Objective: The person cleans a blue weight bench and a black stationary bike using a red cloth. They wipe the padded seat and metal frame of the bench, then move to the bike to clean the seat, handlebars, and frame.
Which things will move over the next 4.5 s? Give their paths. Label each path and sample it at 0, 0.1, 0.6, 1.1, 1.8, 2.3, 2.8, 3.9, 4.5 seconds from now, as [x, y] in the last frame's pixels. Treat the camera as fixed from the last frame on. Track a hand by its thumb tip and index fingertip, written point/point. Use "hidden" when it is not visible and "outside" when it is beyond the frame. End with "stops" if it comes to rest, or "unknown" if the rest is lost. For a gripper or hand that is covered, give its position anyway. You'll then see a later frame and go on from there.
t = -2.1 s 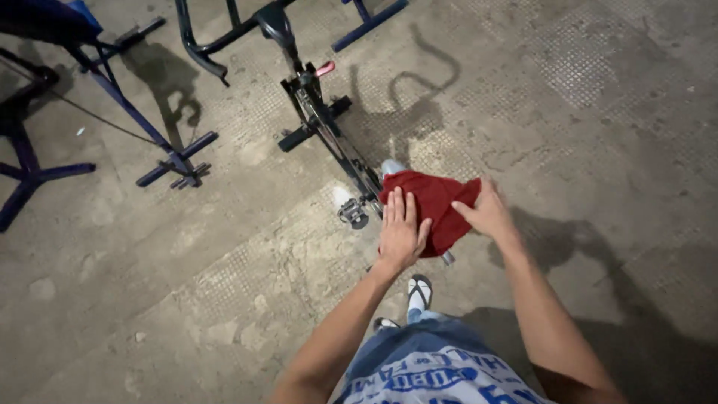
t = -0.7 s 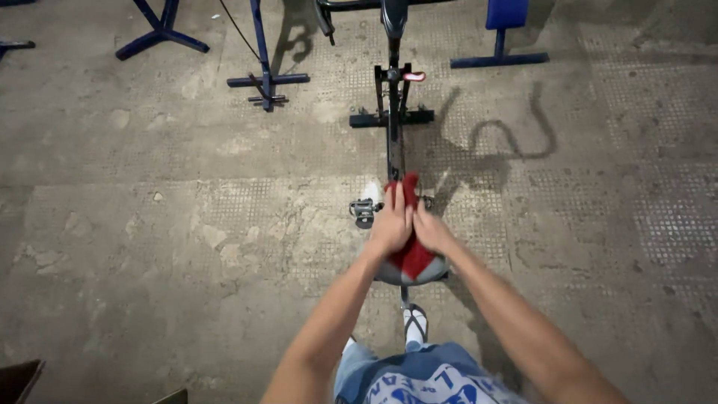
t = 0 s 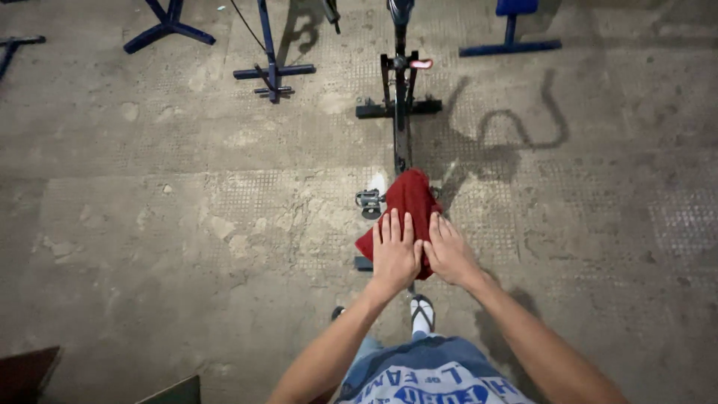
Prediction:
red cloth: [407, 218] [407, 215] [410, 219] [408, 216] [411, 219] [412, 226] [416, 229] [408, 216] [406, 231]
left hand: [420, 242]/[406, 212] [420, 240]/[408, 211] [424, 250]/[412, 220] [425, 245]/[412, 216] [428, 252]/[419, 223] [425, 247]/[416, 217] [422, 204]/[415, 177] [420, 243]/[412, 215] [406, 275]/[405, 254]
right hand: [424, 242]/[435, 214] [423, 242]/[432, 212] [428, 250]/[438, 221] [427, 243]/[439, 215] [431, 255]/[444, 225] [430, 246]/[441, 218] [421, 211]/[423, 204] [423, 238]/[431, 210] [417, 273]/[430, 242]

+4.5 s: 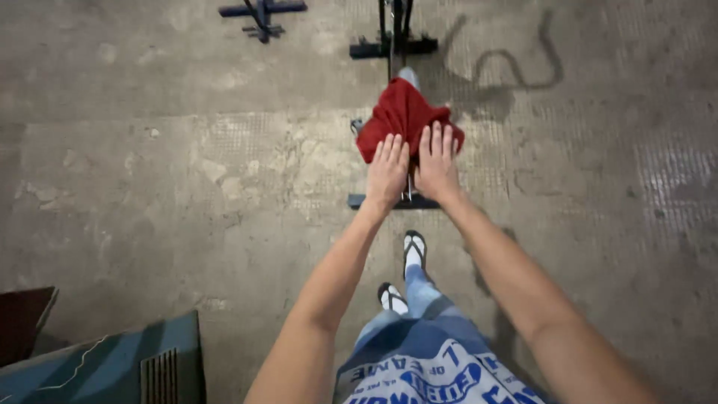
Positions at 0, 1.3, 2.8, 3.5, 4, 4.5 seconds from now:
red cloth: [405, 119] [404, 183] [412, 171] [407, 161] [415, 185] [414, 187]
left hand: [404, 164]/[403, 143] [421, 194]/[413, 181] [417, 173]/[410, 151] [414, 169]/[405, 149] [418, 193]/[414, 180] [398, 190]/[403, 180]
right hand: [415, 164]/[428, 129] [421, 197]/[425, 203] [422, 174]/[415, 163] [418, 182]/[414, 166] [414, 199]/[424, 171] [413, 192]/[416, 181]

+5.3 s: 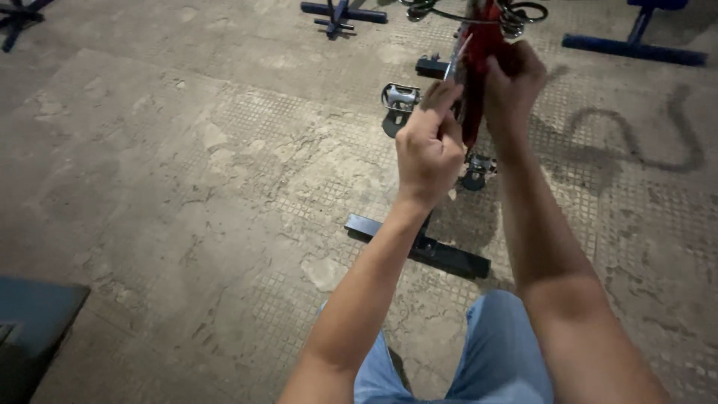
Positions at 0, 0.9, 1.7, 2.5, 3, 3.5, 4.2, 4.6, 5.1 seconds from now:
red cloth: [479, 62] [470, 136] [470, 151] [472, 130] [408, 119] [431, 103] [450, 74] [441, 56] [429, 148]
left hand: [446, 115]/[456, 85] [454, 103]/[461, 83] [471, 117]/[463, 82] [455, 122]/[455, 88] [383, 75]/[355, 52] [433, 100]/[433, 68] [446, 47]/[464, 35] [446, 54]/[462, 72] [424, 96]/[442, 78]
right hand: [490, 60]/[499, 61] [462, 151]/[468, 156] [466, 117]/[470, 115] [469, 139]/[474, 135] [433, 160]/[469, 104] [436, 174]/[455, 112] [450, 170]/[456, 118] [451, 165]/[462, 118] [456, 161]/[461, 107]

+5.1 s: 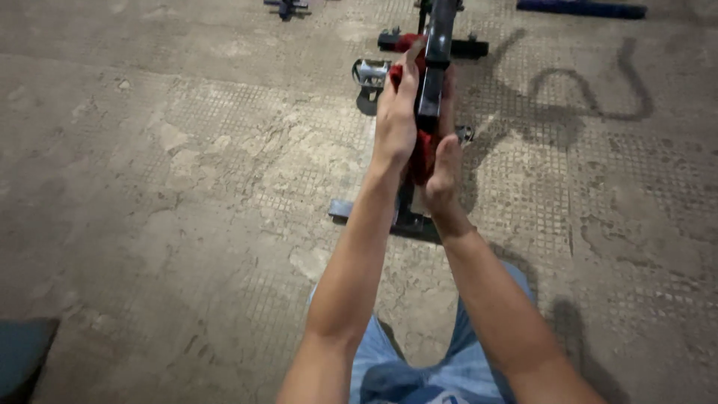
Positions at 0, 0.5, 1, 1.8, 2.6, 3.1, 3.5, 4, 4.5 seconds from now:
red cloth: [417, 123] [425, 159] [411, 149] [400, 148] [410, 169] [405, 138] [394, 113] [410, 155] [431, 145]
left hand: [408, 68]/[423, 48] [413, 97]/[416, 68] [404, 87]/[423, 93] [396, 80]/[405, 80] [401, 105]/[414, 105] [395, 75]/[418, 82] [402, 46]/[419, 66] [402, 74]/[418, 81] [406, 104]/[438, 111]
right hand: [454, 132]/[449, 75] [468, 137]/[448, 81] [488, 148]/[449, 86] [489, 145]/[435, 95] [488, 146]/[431, 101] [496, 142]/[433, 99] [473, 161]/[442, 101] [444, 150]/[441, 114] [434, 156]/[438, 141]

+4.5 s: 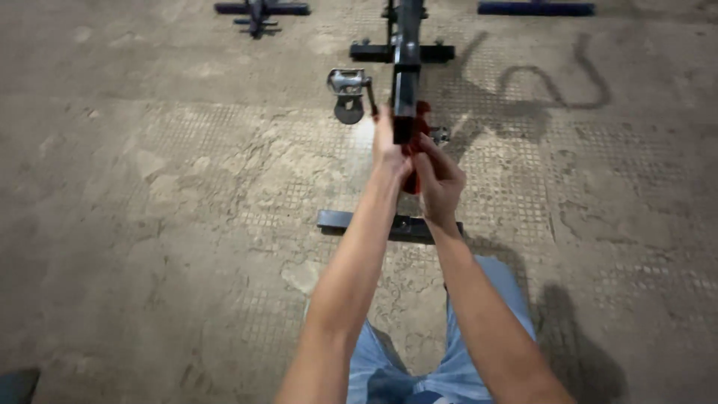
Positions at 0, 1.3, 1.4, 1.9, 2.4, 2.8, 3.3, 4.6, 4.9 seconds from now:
red cloth: [416, 144] [446, 95] [423, 102] [410, 108] [412, 111] [410, 131] [411, 157] [398, 224] [395, 226]
left hand: [388, 107]/[419, 111] [385, 124]/[377, 109] [402, 127]/[375, 101] [414, 114]/[390, 98] [405, 126]/[389, 107] [405, 129]/[387, 106] [398, 158]/[392, 143] [393, 225]/[390, 226] [392, 234]/[390, 234]
right hand: [420, 154]/[422, 139] [460, 89]/[443, 81] [431, 91]/[426, 85] [408, 107]/[409, 101] [407, 106]/[407, 99] [410, 124]/[408, 119] [405, 154]/[405, 163] [393, 225]/[398, 223] [399, 243]/[397, 239]

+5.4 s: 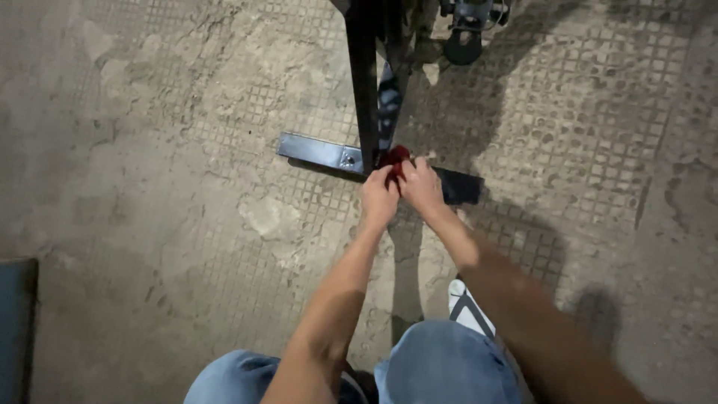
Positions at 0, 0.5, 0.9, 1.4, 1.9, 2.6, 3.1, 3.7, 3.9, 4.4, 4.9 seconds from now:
red cloth: [396, 163] [423, 174] [440, 172] [455, 174] [450, 181] [471, 190] [470, 191] [427, 183] [418, 177] [392, 162] [378, 126]
left hand: [392, 176]/[392, 165] [386, 167]/[385, 159] [402, 177]/[403, 168] [441, 205]/[447, 171] [424, 159]/[423, 158] [472, 210]/[492, 184] [475, 209]/[486, 179] [424, 191]/[429, 159] [421, 187]/[416, 157] [386, 174]/[371, 148] [378, 137]/[344, 117]
right hand: [399, 174]/[404, 165] [427, 169]/[430, 177] [438, 174]/[447, 169] [452, 183]/[463, 163] [453, 185]/[469, 153] [479, 208]/[490, 191] [484, 211]/[489, 202] [452, 209]/[448, 208] [432, 192]/[430, 193] [427, 176]/[422, 178] [419, 179]/[415, 184]

